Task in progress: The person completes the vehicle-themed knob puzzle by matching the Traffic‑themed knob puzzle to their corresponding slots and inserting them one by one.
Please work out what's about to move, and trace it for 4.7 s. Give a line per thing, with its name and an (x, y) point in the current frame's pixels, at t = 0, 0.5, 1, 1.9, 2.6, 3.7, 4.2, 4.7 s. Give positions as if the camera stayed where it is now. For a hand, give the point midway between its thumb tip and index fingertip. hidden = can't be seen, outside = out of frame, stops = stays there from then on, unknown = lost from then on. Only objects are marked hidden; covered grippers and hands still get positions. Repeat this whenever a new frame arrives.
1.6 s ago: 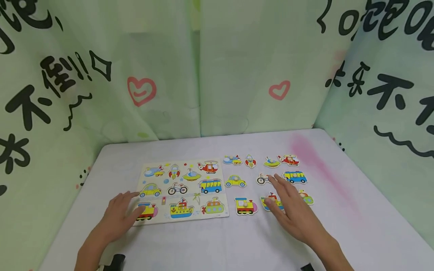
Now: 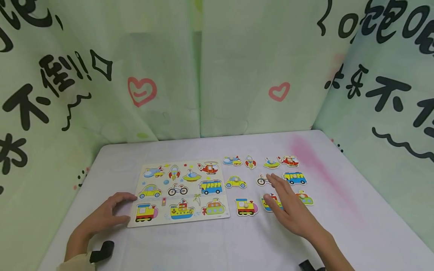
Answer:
right hand: (269, 185) (264, 177) (257, 170) (249, 162) (243, 160) (236, 161) stops

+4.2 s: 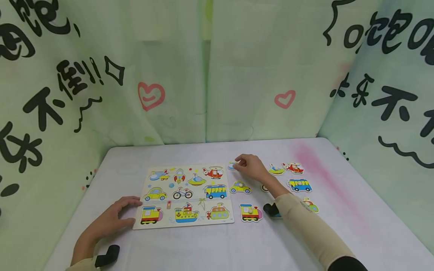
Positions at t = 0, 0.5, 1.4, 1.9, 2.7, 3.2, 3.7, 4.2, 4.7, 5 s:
blue airplane puzzle piece: (235, 166) (234, 165) (234, 165) (231, 158) (212, 160) (196, 163) (177, 167) (163, 170) (159, 171) (156, 173)
right hand: (240, 163) (239, 164) (242, 162) (238, 156) (219, 158) (203, 162) (185, 165) (173, 167) (169, 166) (167, 168)

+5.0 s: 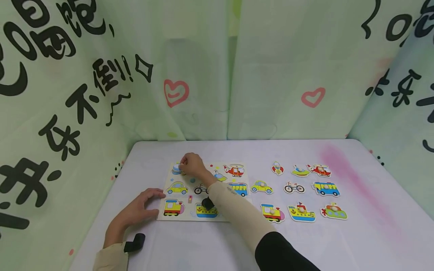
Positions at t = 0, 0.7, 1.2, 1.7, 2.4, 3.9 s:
right hand: (188, 164) (187, 165) (190, 162) (193, 167) (211, 165) (265, 158)

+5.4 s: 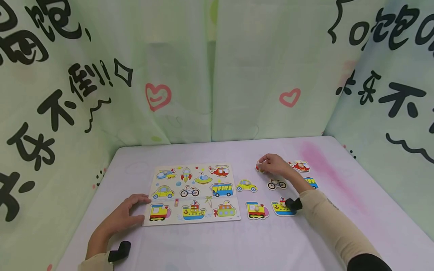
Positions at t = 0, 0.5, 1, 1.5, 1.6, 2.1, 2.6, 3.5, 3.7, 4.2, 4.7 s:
red-finned rocket puzzle piece: (261, 166) (261, 166) (261, 166) (262, 164) (262, 163) (258, 160) (250, 160) (223, 161) (215, 163) (204, 165) (196, 166)
right hand: (263, 164) (263, 164) (264, 164) (266, 160) (266, 159) (262, 156) (255, 155) (227, 158) (221, 159) (210, 162) (202, 163)

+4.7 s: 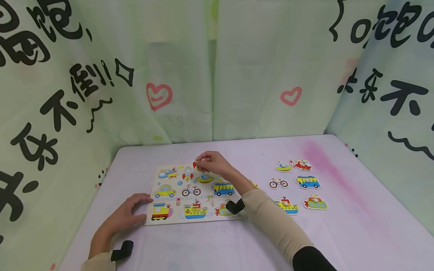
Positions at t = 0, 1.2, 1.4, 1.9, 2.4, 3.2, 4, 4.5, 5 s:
red-finned rocket puzzle piece: (197, 166) (186, 174) stops
right hand: (203, 162) (191, 171) (191, 171) (192, 173) (192, 171) (194, 172) (206, 170) (214, 171) (223, 169)

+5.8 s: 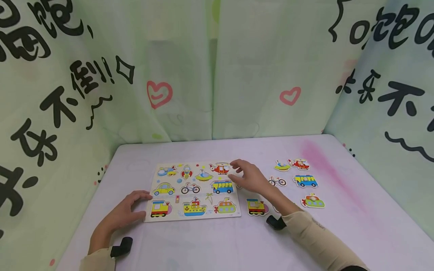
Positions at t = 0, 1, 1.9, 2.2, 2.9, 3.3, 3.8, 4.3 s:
right hand: (235, 170) (265, 165) (278, 161) (282, 160) stops

